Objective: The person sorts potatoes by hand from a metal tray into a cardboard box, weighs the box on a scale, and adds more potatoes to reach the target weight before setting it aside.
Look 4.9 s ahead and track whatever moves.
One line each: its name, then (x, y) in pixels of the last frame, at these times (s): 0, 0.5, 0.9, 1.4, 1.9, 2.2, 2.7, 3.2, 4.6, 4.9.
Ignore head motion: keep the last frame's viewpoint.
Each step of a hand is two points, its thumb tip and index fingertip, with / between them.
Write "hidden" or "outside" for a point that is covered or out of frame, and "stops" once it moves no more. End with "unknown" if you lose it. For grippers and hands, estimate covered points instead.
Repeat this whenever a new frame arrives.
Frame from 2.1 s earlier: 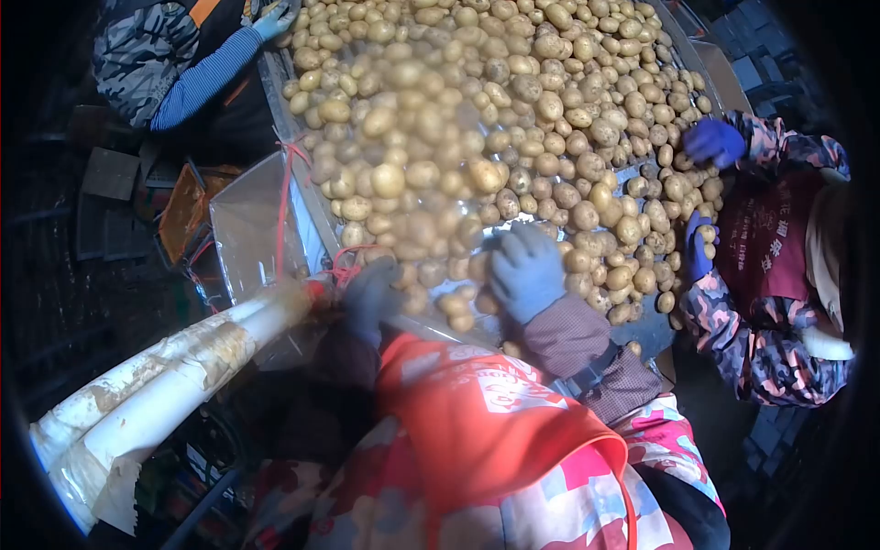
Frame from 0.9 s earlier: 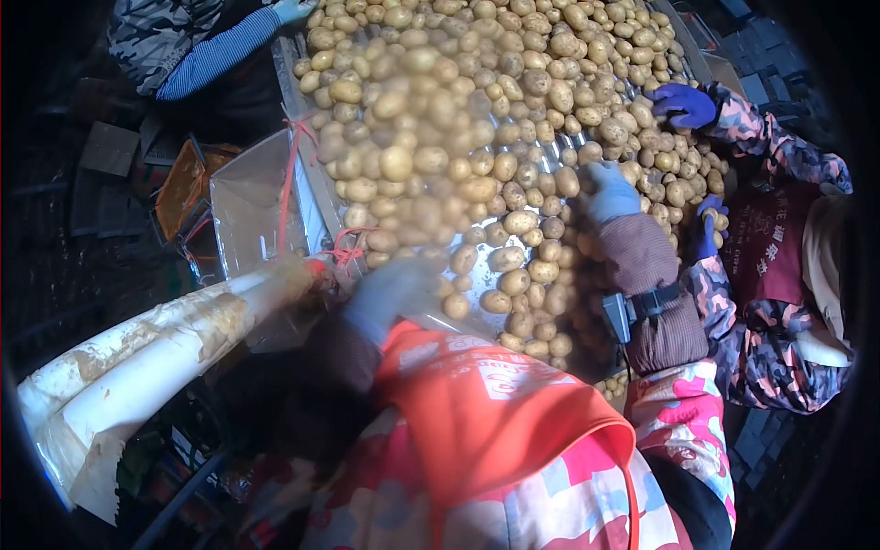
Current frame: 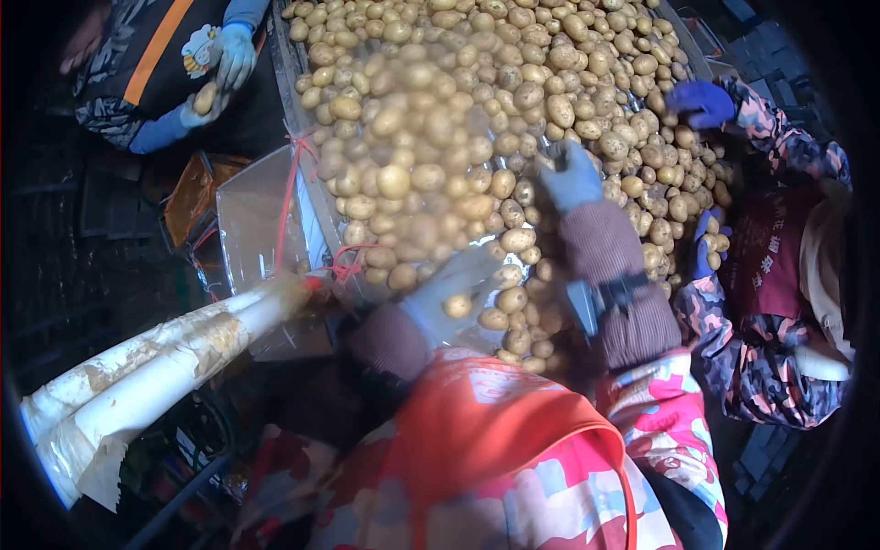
handful of small yellow potatoes: (458, 305) (445, 295) (432, 308) (412, 325) (400, 320) (405, 307) (393, 306) (389, 317) (422, 334) (420, 322)
left hand: (466, 261)/(490, 261) (441, 267)/(469, 259) (433, 269)/(462, 279) (421, 304)/(443, 305) (403, 297)/(425, 291) (422, 303)/(423, 274) (382, 271)/(400, 275) (390, 289)/(403, 293) (430, 321)/(443, 312) (431, 307)/(442, 307)
right hand: (534, 165)/(551, 142) (569, 149)/(568, 122) (510, 291)/(507, 267) (580, 208)/(582, 188) (409, 185)/(403, 172) (545, 153)/(544, 134) (431, 167)/(413, 145) (364, 251)/(356, 224) (442, 311)/(427, 288) (472, 208)/(467, 179)

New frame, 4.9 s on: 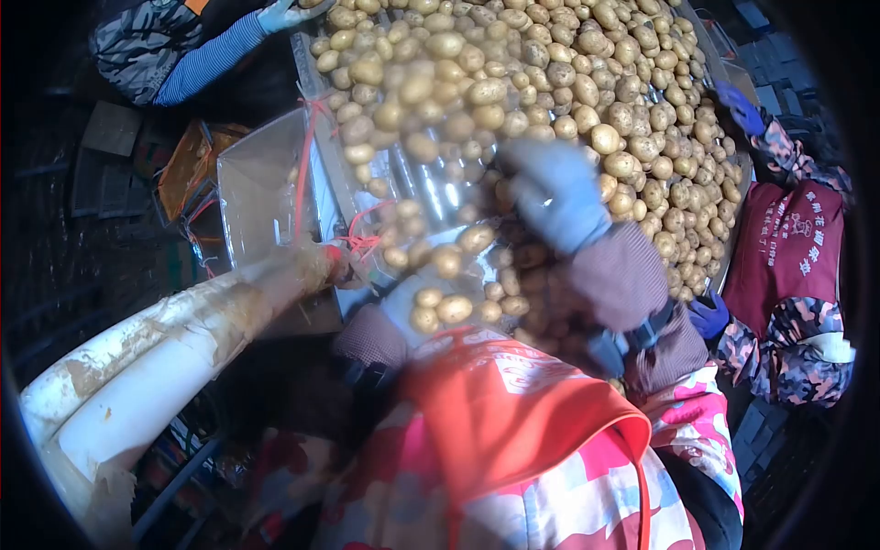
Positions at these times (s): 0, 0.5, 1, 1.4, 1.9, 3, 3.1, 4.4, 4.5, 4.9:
handful of small yellow potatoes: (439, 309) (455, 290) (457, 293) (512, 349) (618, 437) hidden hidden hidden hidden hidden
small round potato: hidden (528, 199) (563, 176) (606, 339) (560, 435) hidden hidden hidden hidden hidden
plastic-lined cardboard box of potatoes: hidden hidden hidden (635, 401) (635, 401) (590, 360) (591, 368) (584, 387) stops
left hand: (451, 293)/(463, 294) (450, 290)/(460, 291) (447, 291)/(458, 292) (511, 312)/(534, 328) (637, 425)/(634, 429) (545, 297)/(543, 260) (533, 300)/(538, 272) (552, 319)/(550, 290) (550, 316)/(547, 288) (557, 322)/(553, 293)
right hand: (514, 183)/(510, 151) (520, 218)/(525, 181) (553, 189)/(559, 159) (607, 356)/(608, 313) (555, 444)/(565, 425) (562, 413)/(562, 418) (566, 417)/(566, 421) (612, 383)/(621, 382) (622, 368)/(632, 367) (553, 404)/(561, 392)

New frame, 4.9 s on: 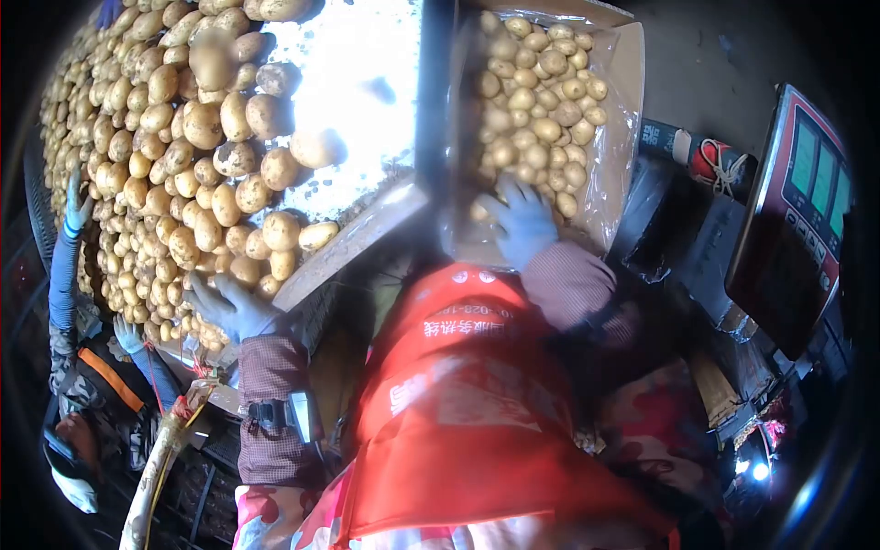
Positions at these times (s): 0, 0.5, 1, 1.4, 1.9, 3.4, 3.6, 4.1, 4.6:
small pale yellow potato: hidden hidden hidden (521, 160) (479, 296) hidden hidden hidden hidden
left hand: (218, 276)/(193, 273) (219, 276)/(191, 273) (221, 278)/(193, 274) (219, 277)/(192, 273) (424, 339)/(415, 283) (243, 287)/(211, 257) (243, 285)/(209, 258) (243, 282)/(210, 259) (243, 291)/(208, 262)
right hand: (498, 220)/(485, 199) (541, 208)/(536, 187) (558, 202)/(549, 180) (516, 177)/(512, 146) (474, 319)/(479, 276) (541, 144)/(526, 126) (584, 108)/(572, 83) (523, 145)/(507, 120) (528, 131)/(521, 122)

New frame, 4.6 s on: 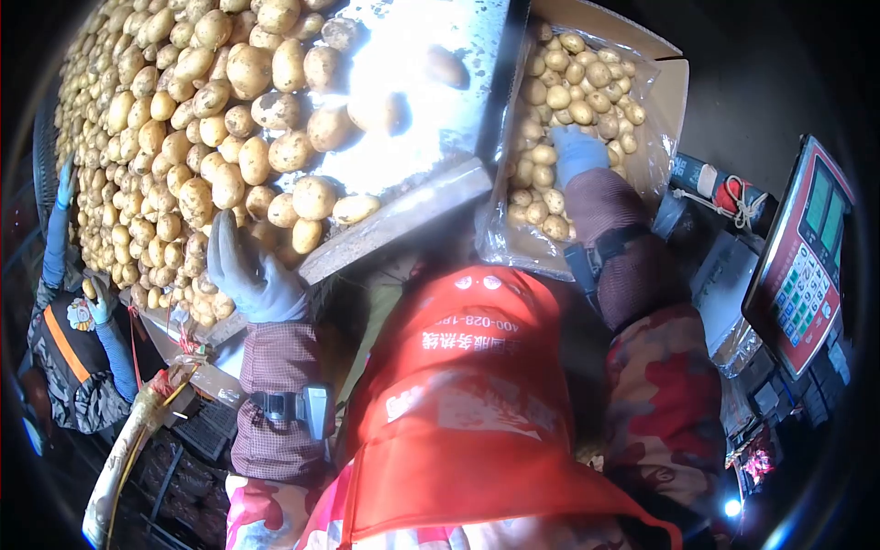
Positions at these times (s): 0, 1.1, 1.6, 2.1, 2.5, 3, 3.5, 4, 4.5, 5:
handful of yellow potatoes: hidden hidden hidden hidden hidden hidden (510, 308) (520, 337) (236, 241) (242, 232)
left hand: (257, 259)/(226, 217) (257, 249)/(223, 217) (260, 253)/(227, 217) (255, 255)/(227, 216) (257, 256)/(225, 217) (259, 257)/(226, 219) (509, 344)/(494, 270) (518, 357)/(524, 297) (260, 242)/(213, 220) (260, 223)/(216, 208)
right hand: (565, 145)/(558, 136) (561, 184)/(560, 178) (584, 180)/(562, 174) (544, 149)/(544, 125) (531, 174)/(533, 136) (552, 177)/(554, 145) (510, 329)/(523, 264) (542, 304)/(545, 277) (635, 176)/(632, 152) (570, 163)/(569, 156)

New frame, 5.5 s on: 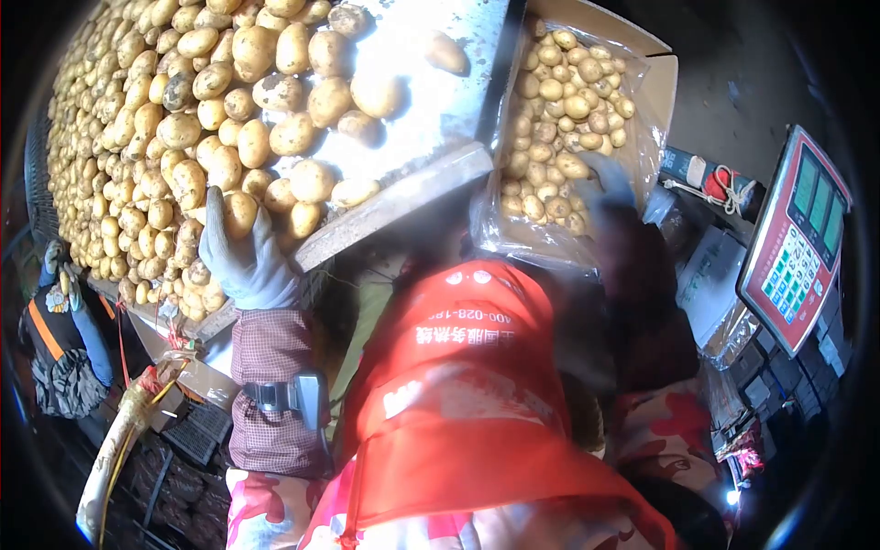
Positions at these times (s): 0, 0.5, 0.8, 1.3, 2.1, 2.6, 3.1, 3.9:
right hand: (577, 179)/(578, 160) (610, 107)/(613, 92) (570, 102)/(568, 64) (565, 228)/(547, 202) (614, 120)/(604, 83) (553, 220)/(537, 194) (599, 286)/(581, 262) (600, 174)/(603, 159)

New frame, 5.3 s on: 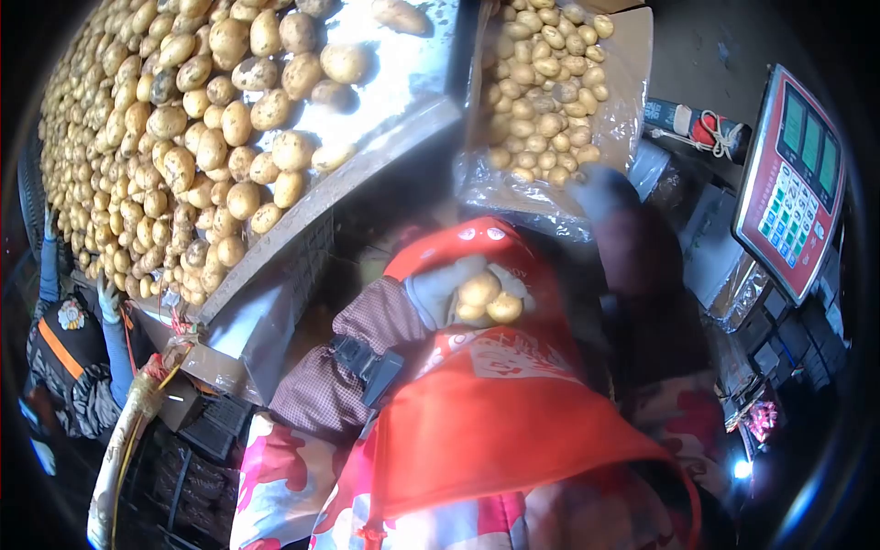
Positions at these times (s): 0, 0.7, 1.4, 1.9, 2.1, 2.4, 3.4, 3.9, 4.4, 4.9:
handful of yellow potatoes: (485, 298) (473, 281) (483, 281) (488, 250) (480, 249) (490, 238) (491, 222) (509, 217) (531, 215) (557, 225)
dark-spotted yellow potato: hidden (559, 188) (535, 245) (515, 223) (503, 219) (512, 207) (509, 189) (534, 178) (575, 175) (600, 179)
pair of blemished yellow potatoes: hidden hidden hidden hidden hidden hidden hidden (612, 177) (632, 184) (643, 247)
left hand: (472, 257)/(511, 292) (455, 229)/(502, 252) (477, 237)/(513, 244) (476, 204)/(524, 213) (465, 204)/(510, 210) (479, 191)/(519, 195) (472, 179)/(508, 183) (502, 171)/(527, 178) (536, 163)/(554, 171) (555, 166)/(583, 175)
right hand: (570, 185)/(578, 177) (556, 203)/(567, 174) (537, 265)/(537, 219) (564, 171)/(568, 160) (562, 167)/(566, 159) (570, 160)/(572, 149) (534, 176)/(548, 161) (608, 139)/(583, 130) (629, 165)/(618, 133) (623, 206)/(611, 147)

